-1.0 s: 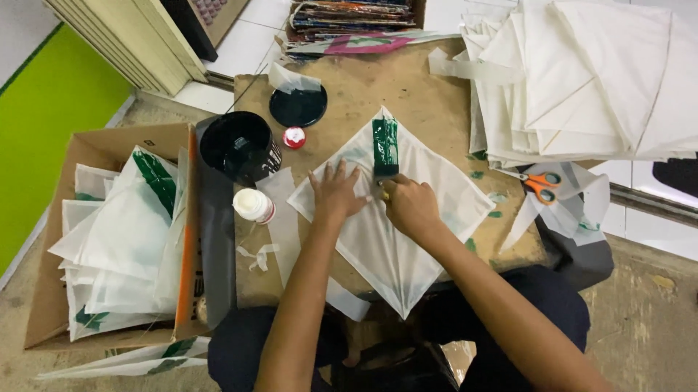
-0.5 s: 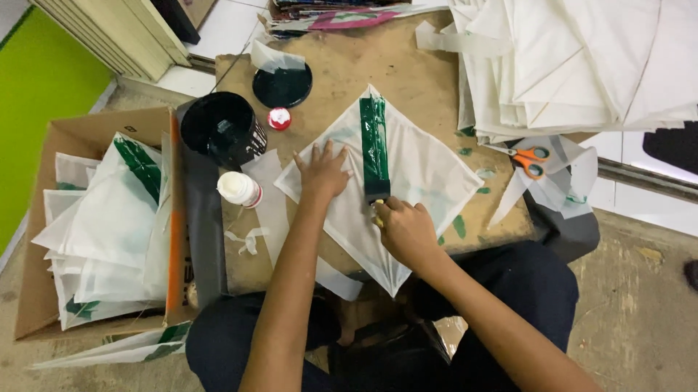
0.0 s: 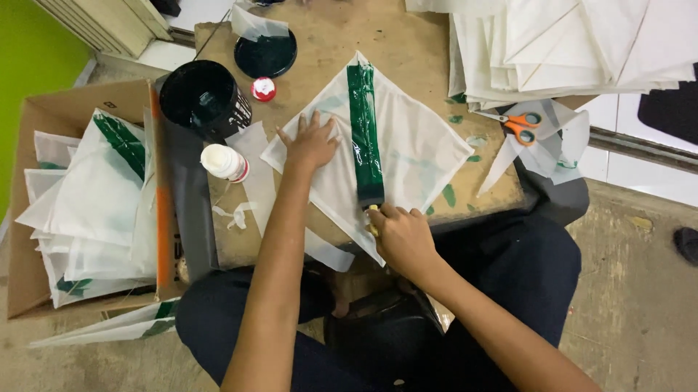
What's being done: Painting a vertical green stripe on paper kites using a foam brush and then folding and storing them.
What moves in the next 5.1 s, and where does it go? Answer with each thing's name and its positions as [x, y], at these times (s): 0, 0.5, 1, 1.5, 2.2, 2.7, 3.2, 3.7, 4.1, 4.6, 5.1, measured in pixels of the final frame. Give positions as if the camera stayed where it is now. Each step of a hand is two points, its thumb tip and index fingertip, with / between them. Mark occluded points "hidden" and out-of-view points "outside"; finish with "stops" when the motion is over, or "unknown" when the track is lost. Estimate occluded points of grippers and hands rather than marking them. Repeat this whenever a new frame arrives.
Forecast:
white paper kite with green stripe: [368, 156] [368, 156] [368, 156] [368, 156] [368, 156] [368, 156] [369, 156] [366, 173] [376, 139] [312, 124] [109, 176]
foam brush with yellow handle: [372, 211] [371, 210] [380, 252] [397, 302] [365, 99] [293, 57] [297, 67] stops
left hand: [336, 137]/[335, 118] [341, 198]/[343, 182] [346, 199]/[345, 180] [343, 192]/[344, 179] [295, 126]/[295, 118] [261, 80]/[259, 73] [275, 95]/[272, 87] [306, 149]/[304, 137] [290, 122]/[265, 89] [208, 114]/[190, 94] [76, 164]/outside
right hand: [381, 229]/[369, 216] [380, 228]/[371, 217] [384, 277]/[376, 263] [407, 326]/[396, 313] [377, 102]/[390, 63] [302, 56]/[323, 41] [362, 92]/[372, 53] [427, 138]/[431, 106] [470, 90]/[484, 38] [437, 63]/[456, 12] [333, 116]/[332, 44]

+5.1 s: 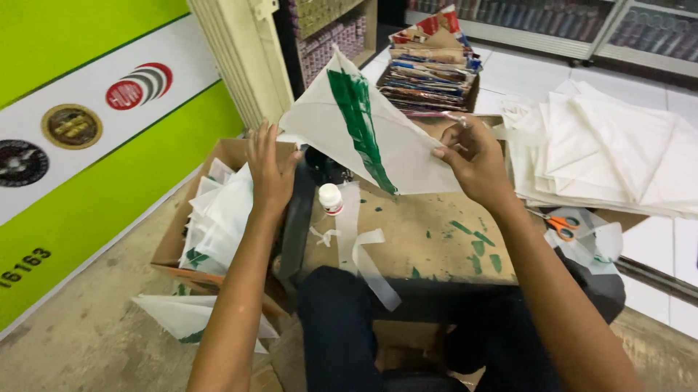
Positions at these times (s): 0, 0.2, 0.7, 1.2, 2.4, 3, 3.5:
white paper kite with green stripe: [362, 131] [315, 136] [202, 183] [157, 254] [151, 352] [191, 346] [198, 337]
left hand: [299, 149]/[275, 122] [263, 158]/[237, 131] [135, 208]/[98, 188] [67, 277]/[63, 278] [123, 344]/[123, 346] [175, 335]/[179, 337] [190, 320]/[194, 312]
right hand: [434, 150]/[444, 114] [403, 155]/[412, 116] [310, 186]/[310, 148] [248, 240]/[242, 210] [230, 277]/[221, 268] [255, 326]/[248, 323] [258, 322]/[252, 318]

